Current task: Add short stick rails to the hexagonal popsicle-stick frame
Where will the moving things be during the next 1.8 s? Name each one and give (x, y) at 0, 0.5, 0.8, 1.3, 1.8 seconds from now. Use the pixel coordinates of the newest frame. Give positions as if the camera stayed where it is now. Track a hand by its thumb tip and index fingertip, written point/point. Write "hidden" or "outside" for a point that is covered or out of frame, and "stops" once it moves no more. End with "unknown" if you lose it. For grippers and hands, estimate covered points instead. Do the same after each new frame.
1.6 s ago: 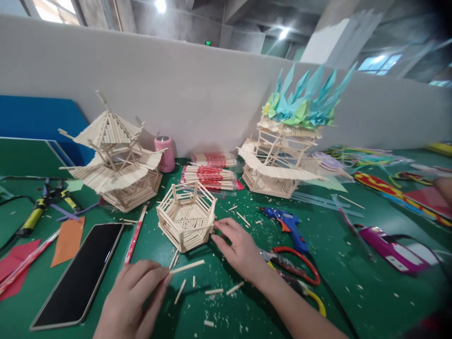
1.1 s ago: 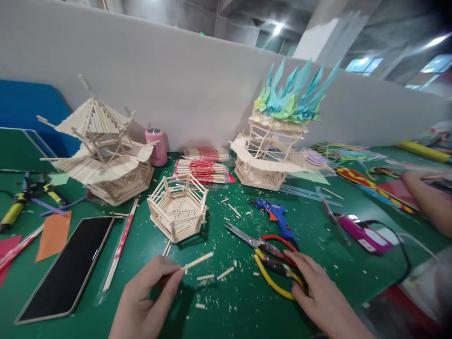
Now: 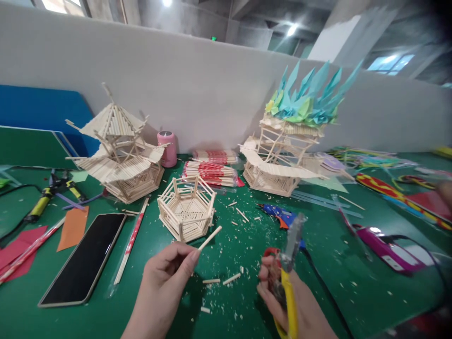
red and yellow scissors: (286, 273) (245, 291) (240, 291) (238, 292) hidden
long wooden stick: (207, 241) (212, 241) (217, 246) (220, 248) (227, 253)
left hand: (202, 253)/(199, 265) (202, 253)/(204, 260) (202, 256)/(205, 265) (201, 259)/(206, 265) (205, 261)/(212, 267)
right hand: (263, 287)/(259, 267) (248, 338)/(246, 271) (245, 334)/(240, 268) (239, 331)/(238, 271) unknown

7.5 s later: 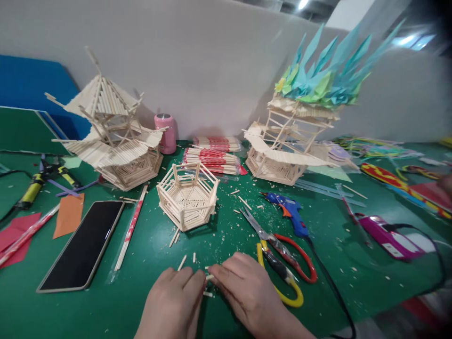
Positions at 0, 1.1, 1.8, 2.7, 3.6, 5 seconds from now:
short wooden stick piece: (210, 277) (221, 265) (209, 223) (222, 219) (216, 251) (219, 247)
left hand: (194, 284)/(202, 291) (164, 240)/(166, 244) (176, 238)/(171, 251) (151, 243)/(150, 248) (217, 259)/(220, 271) (229, 246)/(225, 269)
right hand: (217, 277)/(211, 279) (229, 261)/(221, 275) (213, 227)/(205, 225) (225, 222)/(217, 220) (219, 239)/(211, 252) (304, 234)/(303, 225)

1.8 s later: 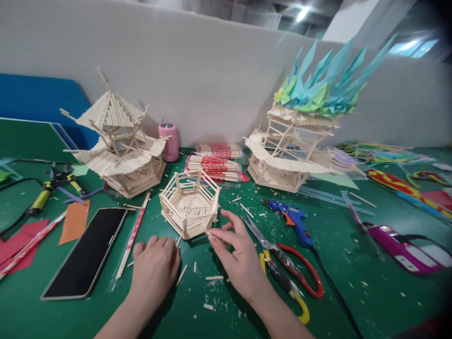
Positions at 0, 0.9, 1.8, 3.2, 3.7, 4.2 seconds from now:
long wooden stick: hidden (156, 247) (148, 253) stops
short wooden stick piece: (208, 232) (222, 228) (215, 261) (218, 257) (214, 255) (212, 254)
left hand: (176, 247)/(171, 260) (151, 252)/(150, 256) (216, 269)/(219, 283) (227, 256)/(224, 280) (222, 254)/(224, 262) (219, 252)/(220, 261)
right hand: (213, 236)/(205, 234) (225, 231)/(217, 228) (218, 249)/(210, 263) (306, 244)/(306, 235) (288, 258)/(284, 260) (293, 274)/(283, 262)

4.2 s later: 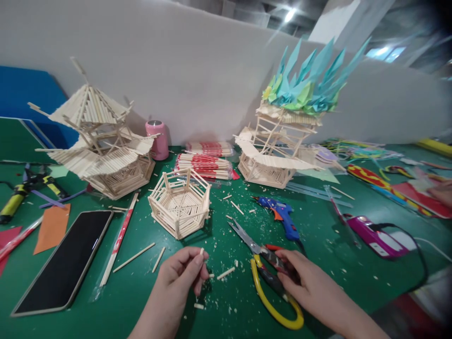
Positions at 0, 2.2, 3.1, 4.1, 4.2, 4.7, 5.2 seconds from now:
red and yellow scissors: (265, 260) (250, 283) (288, 251) stops
short wooden stick piece: (201, 253) (207, 264) (197, 272) (182, 237) (183, 237) (174, 240) (191, 261)
left hand: (208, 251)/(209, 259) (206, 263)/(212, 274) (196, 256)/(196, 265) (185, 231)/(185, 236) (186, 232)/(185, 237) (175, 232)/(173, 239) (190, 252)/(190, 260)
right hand: (281, 266)/(272, 256) (253, 297)/(245, 269) (264, 231)/(260, 227) (282, 221)/(286, 217) (282, 221)/(286, 217) (286, 219)/(292, 213) (196, 265)/(190, 263)

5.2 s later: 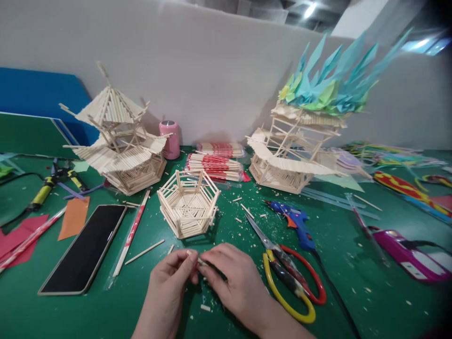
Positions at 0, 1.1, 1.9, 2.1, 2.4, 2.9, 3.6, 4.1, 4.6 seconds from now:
hexagonal stick frame: (189, 204) (193, 212) (200, 207) stops
short wooden stick piece: (200, 262) (234, 243) (203, 219) (203, 214) stops
left hand: (199, 252)/(198, 260) (191, 206)/(194, 219) (196, 189)/(200, 197) (195, 189)/(198, 204) (197, 204)/(197, 222) (193, 201)/(190, 225) (202, 208)/(192, 224) (201, 207)/(189, 226) (198, 204)/(190, 223)
right hand: (204, 266)/(198, 264) (240, 245)/(236, 251) (216, 222)/(208, 223) (216, 217)/(208, 219) (217, 217)/(207, 220) (213, 212)/(207, 220) (213, 215)/(206, 219) (218, 215)/(210, 220) (219, 215)/(210, 222)

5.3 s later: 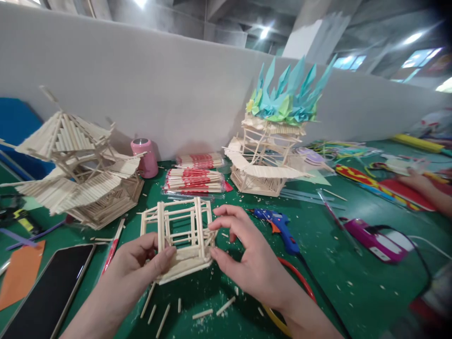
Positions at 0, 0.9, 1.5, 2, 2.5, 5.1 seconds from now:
hexagonal stick frame: (179, 239) (180, 241) (178, 259) (182, 278) (186, 259) (182, 245)
short wooden stick piece: hidden (183, 253) (211, 268) (232, 335) (208, 326) (203, 325)
left hand: (183, 246)/(172, 262) (176, 244)/(167, 266) (172, 267)/(173, 287) (176, 310)/(183, 317) (177, 296)/(186, 296) (206, 327)/(217, 337)
right hand: (218, 250)/(210, 232) (198, 247)/(192, 255) (228, 266)/(222, 270) (244, 330)/outside (225, 322)/(221, 330) unknown

